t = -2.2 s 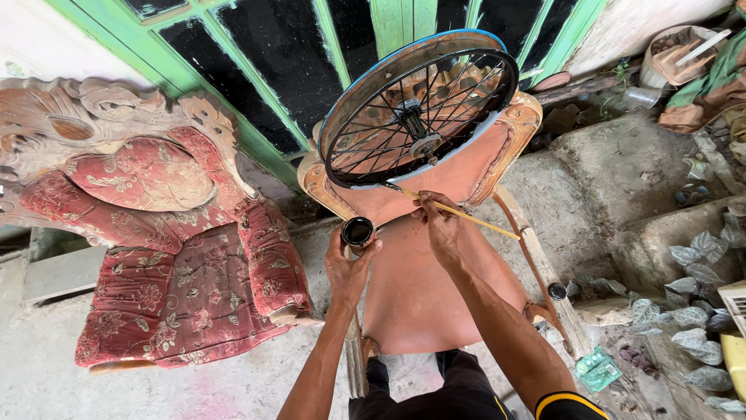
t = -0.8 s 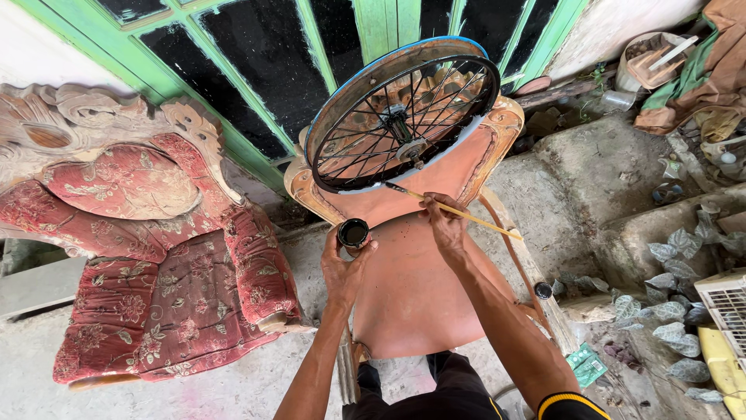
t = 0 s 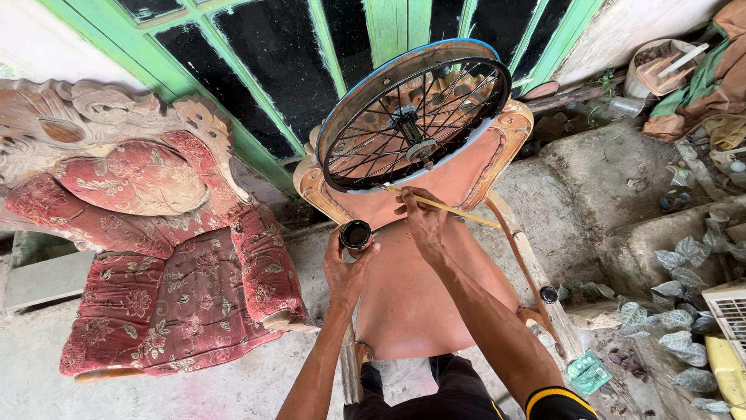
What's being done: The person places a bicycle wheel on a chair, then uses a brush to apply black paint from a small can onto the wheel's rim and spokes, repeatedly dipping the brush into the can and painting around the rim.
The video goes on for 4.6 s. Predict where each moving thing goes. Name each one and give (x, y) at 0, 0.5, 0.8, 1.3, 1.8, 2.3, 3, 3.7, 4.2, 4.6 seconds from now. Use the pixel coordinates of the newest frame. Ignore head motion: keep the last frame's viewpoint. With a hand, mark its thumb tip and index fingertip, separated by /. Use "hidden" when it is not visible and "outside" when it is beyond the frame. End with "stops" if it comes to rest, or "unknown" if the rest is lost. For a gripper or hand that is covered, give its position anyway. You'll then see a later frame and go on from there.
small can of black paint: (357, 237) (352, 239) (351, 240) (358, 238) (377, 236) (370, 237) (334, 238) (318, 243) stops
long yellow-handled paintbrush: (434, 204) (432, 216) (427, 225) (471, 216) (451, 207) (465, 228) (415, 254) (390, 259) (385, 257) (390, 254)
left hand: (377, 246)/(355, 227) (372, 248)/(351, 229) (372, 249)/(351, 230) (378, 246)/(354, 226) (393, 246)/(367, 222) (387, 247)/(366, 224) (351, 252)/(338, 233) (335, 258)/(323, 232) stops
right hand: (406, 189)/(405, 188) (403, 199)/(399, 197) (396, 211)/(395, 204) (418, 218)/(414, 211) (406, 225)/(403, 219) (411, 230)/(406, 225) (405, 230)/(409, 222) (381, 229)/(385, 223) (374, 226)/(380, 219) (383, 223)/(388, 216)

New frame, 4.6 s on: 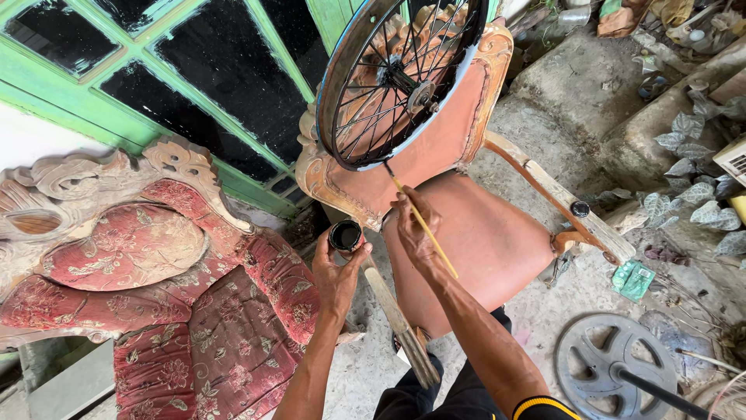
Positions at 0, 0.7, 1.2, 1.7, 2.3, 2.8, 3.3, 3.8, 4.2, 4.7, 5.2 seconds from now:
small can of black paint: (346, 238) (344, 242) (341, 246) (343, 244) (352, 238) (395, 228) (407, 228) (378, 228) (356, 237) stops
long yellow-handled paintbrush: (421, 219) (440, 213) (425, 199) (433, 195) (465, 205) (506, 190) (498, 189) (511, 200) (455, 189) (453, 175) (444, 182)
left hand: (369, 247)/(347, 227) (367, 251)/(342, 231) (364, 254)/(339, 234) (366, 253)/(341, 232) (376, 248)/(351, 229) (414, 235)/(382, 213) (429, 238)/(393, 214) (403, 231)/(372, 217) (381, 241)/(355, 227) stops
right hand: (403, 190)/(404, 184) (423, 190)/(413, 187) (414, 179)/(403, 178) (418, 175)/(407, 174) (442, 185)/(434, 183) (443, 206)/(438, 206) (441, 208)/(437, 203) (464, 199)/(457, 201) (438, 175)/(426, 175) (429, 161)/(420, 162) (423, 168)/(414, 170)

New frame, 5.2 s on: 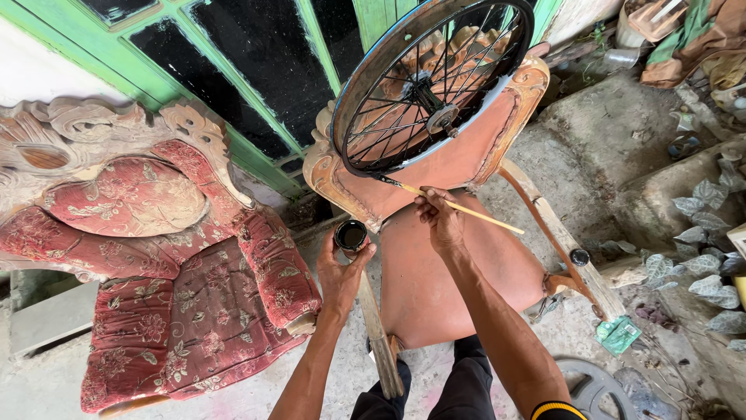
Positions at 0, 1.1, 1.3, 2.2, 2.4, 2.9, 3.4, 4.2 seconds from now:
small can of black paint: (352, 237) (351, 238) (350, 238) (359, 234) (361, 234) (363, 235) (368, 234) (376, 228)
long yellow-handled paintbrush: (449, 204) (441, 218) (435, 218) (453, 209) (463, 208) (469, 202) (471, 183) (473, 185)
left hand: (373, 248)/(350, 227) (372, 249)/(350, 229) (372, 249)/(350, 229) (381, 246)/(362, 224) (382, 246)/(362, 225) (385, 246)/(362, 223) (390, 245)/(369, 225) (398, 238)/(378, 218)
right hand: (430, 186)/(421, 185) (428, 200)/(422, 194) (422, 203)/(415, 198) (434, 190)/(428, 188) (445, 188)/(439, 186) (448, 181)/(442, 181) (441, 168)/(436, 170) (444, 172)/(440, 170)

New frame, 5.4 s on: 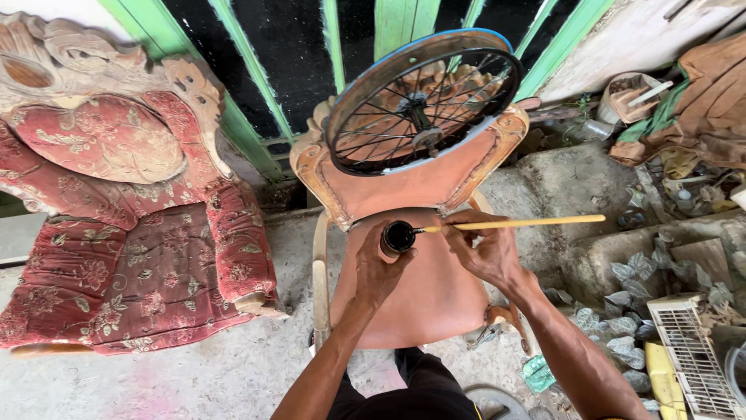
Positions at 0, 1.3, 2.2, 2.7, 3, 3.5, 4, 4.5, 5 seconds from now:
small can of black paint: (397, 238) (364, 221) (364, 221) (362, 223) (360, 222) (361, 222) (360, 222) (363, 221) (367, 221)
long yellow-handled paintbrush: (508, 223) (463, 199) (463, 194) (450, 200) (447, 204) (452, 207) (461, 202) (461, 204) (467, 199)
left hand: (415, 251)/(390, 221) (383, 231)/(359, 211) (384, 232)/(360, 210) (382, 233)/(359, 211) (380, 233)/(357, 212) (380, 233)/(358, 211) (379, 232)/(358, 212) (383, 232)/(361, 210) (387, 232)/(364, 210)
right hand: (449, 229)/(446, 223) (439, 187)/(435, 184) (435, 180)/(433, 177) (425, 187)/(423, 183) (426, 191)/(423, 188) (430, 194)/(428, 189) (438, 187)/(436, 183) (436, 191)/(433, 186) (442, 186)/(440, 181)

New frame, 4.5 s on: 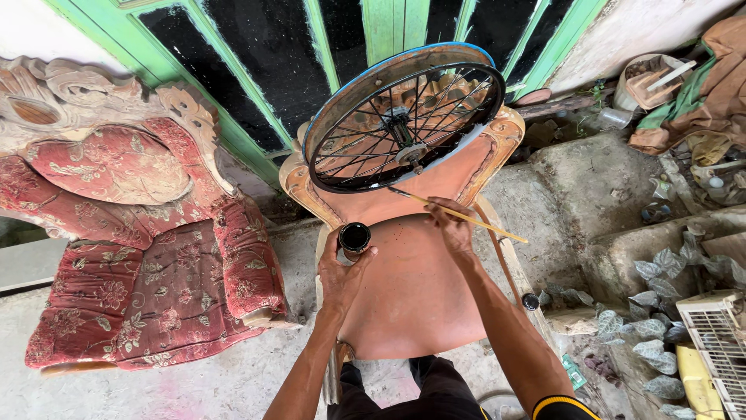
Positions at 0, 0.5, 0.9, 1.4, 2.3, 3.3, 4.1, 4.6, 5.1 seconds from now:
small can of black paint: (354, 239) (358, 239) (362, 238) (363, 236) (369, 235) (372, 232) (406, 239) (409, 237) (384, 230)
long yellow-handled paintbrush: (457, 215) (463, 209) (471, 202) (467, 198) (481, 183) (499, 191) (498, 223) (521, 233) (501, 213)
left hand: (374, 250)/(351, 228) (379, 249)/(355, 227) (383, 248)/(359, 229) (385, 247)/(362, 228) (389, 245)/(368, 224) (391, 243)/(369, 221) (422, 251)/(402, 225) (425, 248)/(406, 223) (403, 242)/(378, 222)
right hand: (430, 202)/(428, 197) (436, 196)/(435, 192) (445, 190)/(442, 186) (441, 186)/(437, 181) (453, 175)/(449, 170) (462, 182)/(459, 177) (450, 231)/(443, 224) (467, 230)/(461, 226) (469, 199)/(468, 193)

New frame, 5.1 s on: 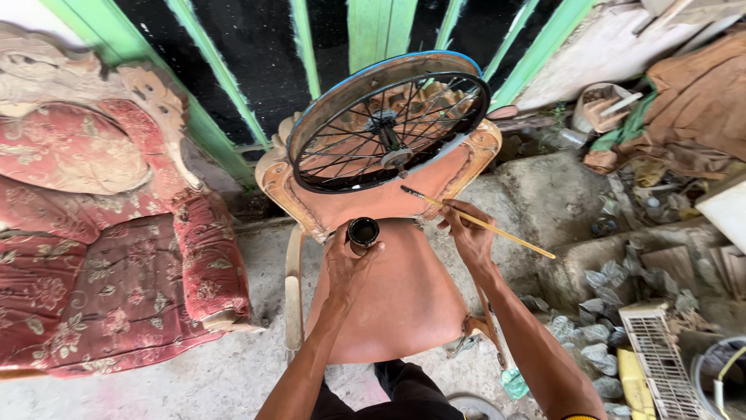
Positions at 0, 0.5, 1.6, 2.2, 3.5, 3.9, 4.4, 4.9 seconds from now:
long yellow-handled paintbrush: (477, 222) (462, 202) (454, 199) (446, 209) (449, 213) (452, 209) (468, 209) (469, 206)
right hand: (448, 207)/(447, 200) (433, 191)/(433, 186) (421, 188)/(419, 184) (415, 198)/(415, 191) (422, 202)/(421, 196) (422, 197)/(422, 190) (441, 196)/(440, 189) (439, 192)/(439, 186)

